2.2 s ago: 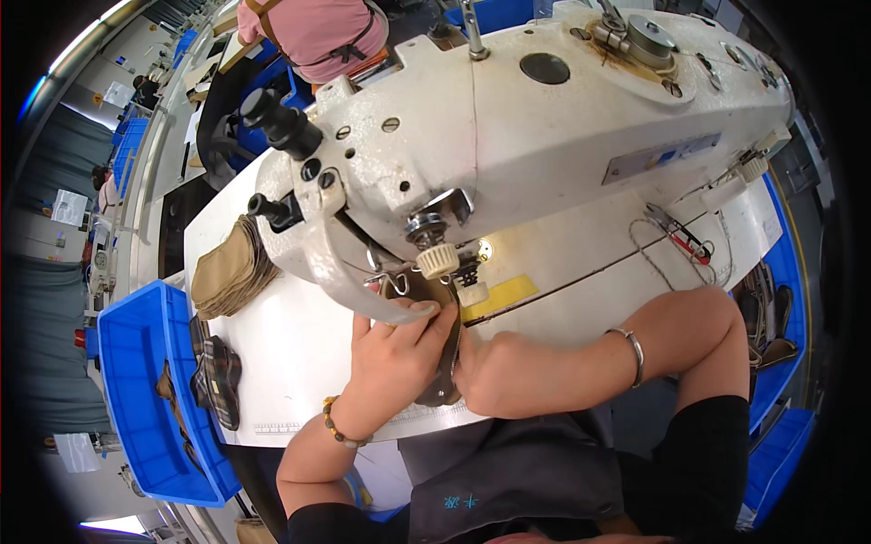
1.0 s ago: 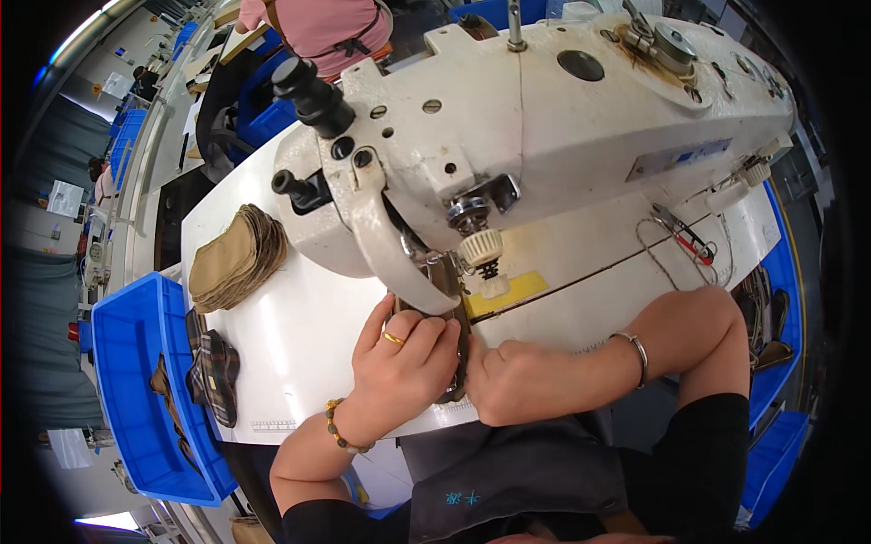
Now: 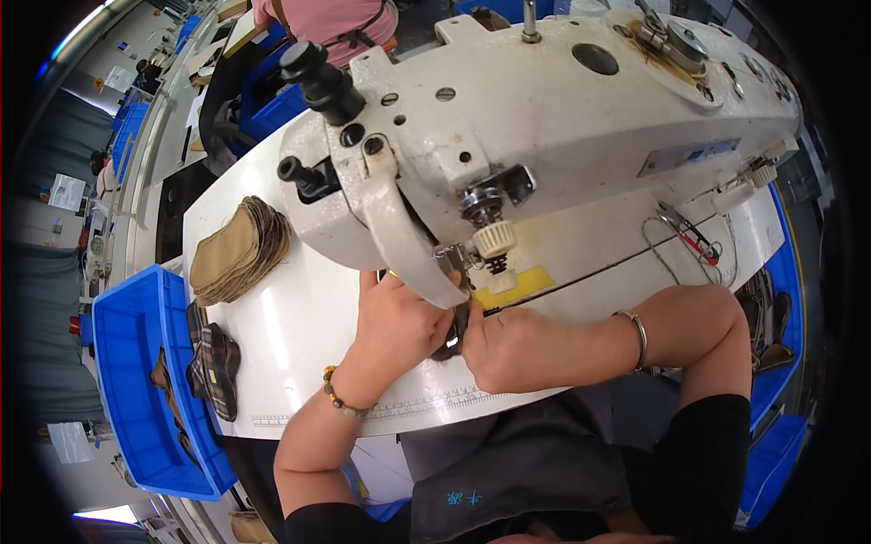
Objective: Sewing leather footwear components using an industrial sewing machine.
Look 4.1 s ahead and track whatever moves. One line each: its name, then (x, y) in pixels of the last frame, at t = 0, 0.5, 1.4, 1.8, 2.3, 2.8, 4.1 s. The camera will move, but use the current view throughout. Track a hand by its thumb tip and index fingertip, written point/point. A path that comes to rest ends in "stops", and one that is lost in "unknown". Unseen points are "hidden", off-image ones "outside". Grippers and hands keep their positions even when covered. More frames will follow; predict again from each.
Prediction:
plaid pouch with tan backing: (455, 316) (446, 282) (445, 288) (438, 277) (446, 277) (447, 283) hidden
left hand: (444, 305)/(454, 288) (446, 323)/(463, 305) (440, 292)/(453, 271) (433, 314)/(442, 287) (434, 310)/(451, 290) (443, 308)/(453, 290) (435, 282)/(430, 267)
right hand: (495, 353)/(494, 333) (496, 358)/(489, 335) (492, 329)/(484, 311) (481, 335)/(484, 323) (485, 338)/(489, 325) (483, 339)/(485, 323) (484, 313)/(457, 283)

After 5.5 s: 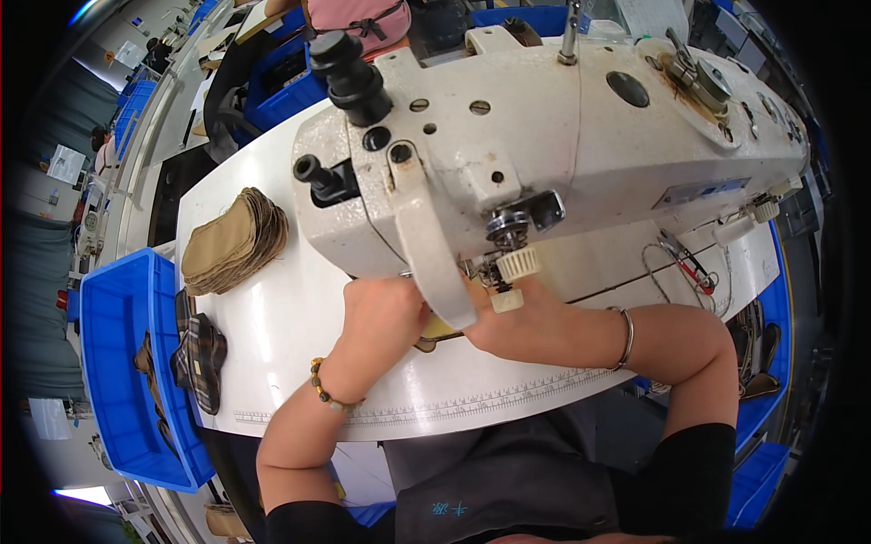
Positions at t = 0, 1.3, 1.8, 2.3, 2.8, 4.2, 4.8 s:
plaid pouch with tan backing: hidden (346, 264) (345, 262) (323, 248) hidden (327, 282) (361, 299)
left hand: (421, 293)/(422, 293) (422, 302)/(434, 282) (423, 306)/(440, 281) (424, 307)/(436, 284) (427, 308)/(444, 283) (421, 284)/(417, 277) (409, 315)/(414, 306)
right hand: (475, 311)/(454, 287) (476, 307)/(470, 291) (479, 299)/(464, 286) (479, 308)/(460, 288) (481, 303)/(483, 303) (482, 328)/(492, 324) (491, 308)/(502, 304)

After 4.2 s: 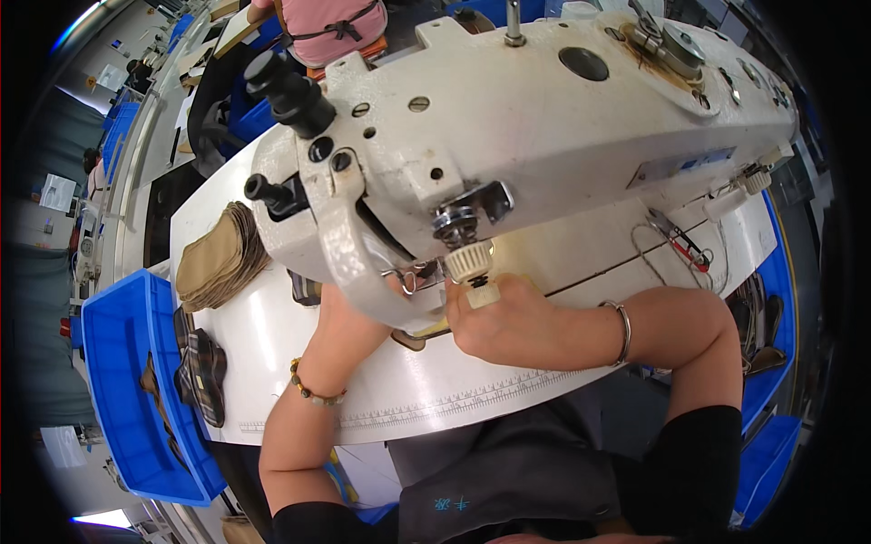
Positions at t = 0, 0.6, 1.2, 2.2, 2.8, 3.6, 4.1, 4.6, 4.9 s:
plaid pouch with tan backing: (316, 288) (349, 303) (743, 337) hidden hidden hidden hidden hidden hidden
tan oval fabric panel: (211, 254) (211, 254) (211, 254) (211, 254) (229, 239) (317, 339) (364, 323) stops
plaid pouch with small label: (204, 375) (204, 375) (204, 375) (204, 375) (204, 375) (204, 375) (219, 362) (203, 356) (353, 421)
left hand: (409, 283)/(404, 276) (398, 315)/(402, 305) (418, 396)/(403, 369) (382, 371)/(372, 351) (244, 232)/(240, 233) (266, 320)/(258, 315) (196, 348)/(194, 351) (191, 361)/(190, 364) (313, 420)/(306, 421)
right hand: (474, 323)/(484, 317) (481, 301)/(492, 297) (761, 377)/(767, 356) unknown

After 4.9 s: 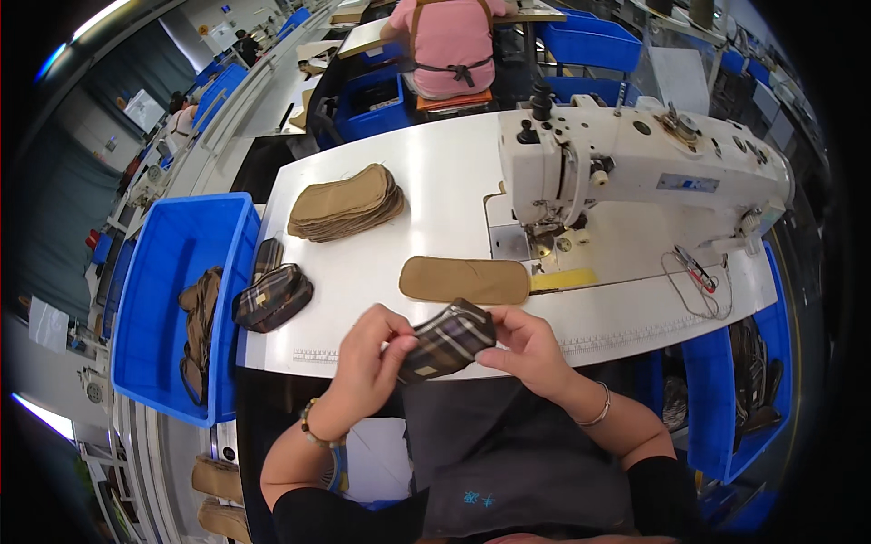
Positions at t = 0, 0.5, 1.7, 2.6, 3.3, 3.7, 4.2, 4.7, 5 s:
tan oval fabric panel: (464, 280) (464, 280) (464, 280) (464, 280) (455, 278) (451, 277) (447, 266) (443, 260) (443, 260)
plaid pouch with small label: (446, 341) (473, 415) (489, 389) (468, 370) (472, 282) stops
left hand: (407, 336)/(400, 336) (463, 332)/(461, 364) (508, 381)/(516, 364) (475, 342)/(478, 346) (509, 253)/(510, 241) (516, 259)/(515, 244) (510, 266)/(512, 248) stops
right hand: (481, 355)/(475, 318) (489, 427)/(484, 416) (523, 347)/(527, 365) (506, 388)/(507, 387) (522, 307)/(524, 289) (531, 314)/(528, 302) (529, 305)/(524, 291) (533, 308)/(523, 290) (529, 313)/(523, 291)

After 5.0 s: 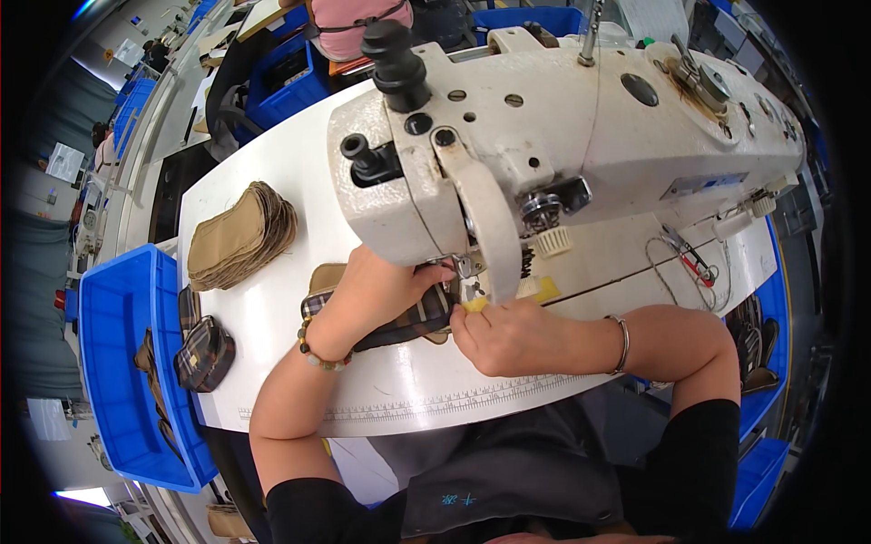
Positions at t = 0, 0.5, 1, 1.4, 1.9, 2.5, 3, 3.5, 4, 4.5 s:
tan oval fabric panel: (361, 287) (363, 286) (363, 285) (364, 274) (365, 279) (360, 274) (358, 268) (359, 268) (359, 275) (363, 287)
plaid pouch with small label: (401, 316) (404, 316) (406, 307) (407, 298) (413, 295) (390, 293) (388, 288) (386, 291) (389, 294) (402, 310)
left hand: (444, 277)/(444, 252) (451, 272)/(445, 245) (439, 250)/(438, 226) (446, 232)/(445, 201) (424, 257)/(428, 224) (443, 275)/(444, 259) (452, 278)/(445, 260) (442, 279)/(439, 261) (444, 277)/(446, 252) (446, 264)/(445, 236)
right hand: (479, 335)/(467, 312) (480, 338)/(466, 313) (488, 316)/(469, 288) (488, 301)/(472, 280) (490, 295)/(466, 272) (477, 278)/(482, 276) (487, 279)/(476, 269) (499, 311)/(478, 285) (494, 296)/(472, 270) (495, 282)/(471, 267)

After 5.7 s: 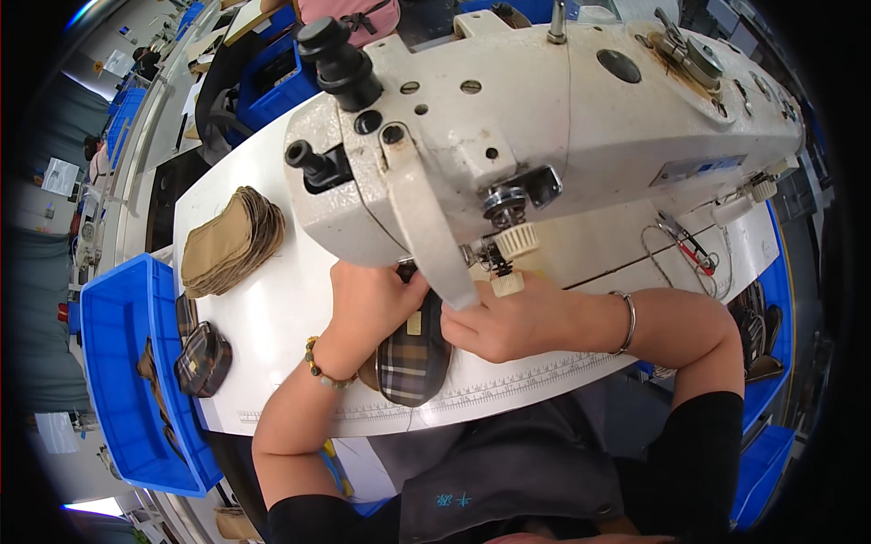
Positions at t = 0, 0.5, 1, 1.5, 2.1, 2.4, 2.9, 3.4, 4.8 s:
plaid pouch with small label: (414, 347) (431, 345) (409, 349) (431, 346) (437, 336) (439, 327) (433, 298) (434, 298) (431, 284)
left hand: (433, 264)/(408, 255) (433, 262)/(418, 236) (424, 254)/(408, 246) (425, 259)/(404, 250) (418, 302)/(439, 276) (426, 362)/(450, 298) (425, 362)/(455, 321) (432, 358)/(460, 318) (414, 299)/(427, 276)
right hand: (472, 327)/(474, 317) (475, 319)/(460, 299) (469, 365)/(462, 343) (480, 356)/(476, 334) (482, 346)/(488, 324) (483, 344)/(487, 321) (486, 374)/(501, 363) (488, 379)/(499, 371) (473, 297)/(464, 278)

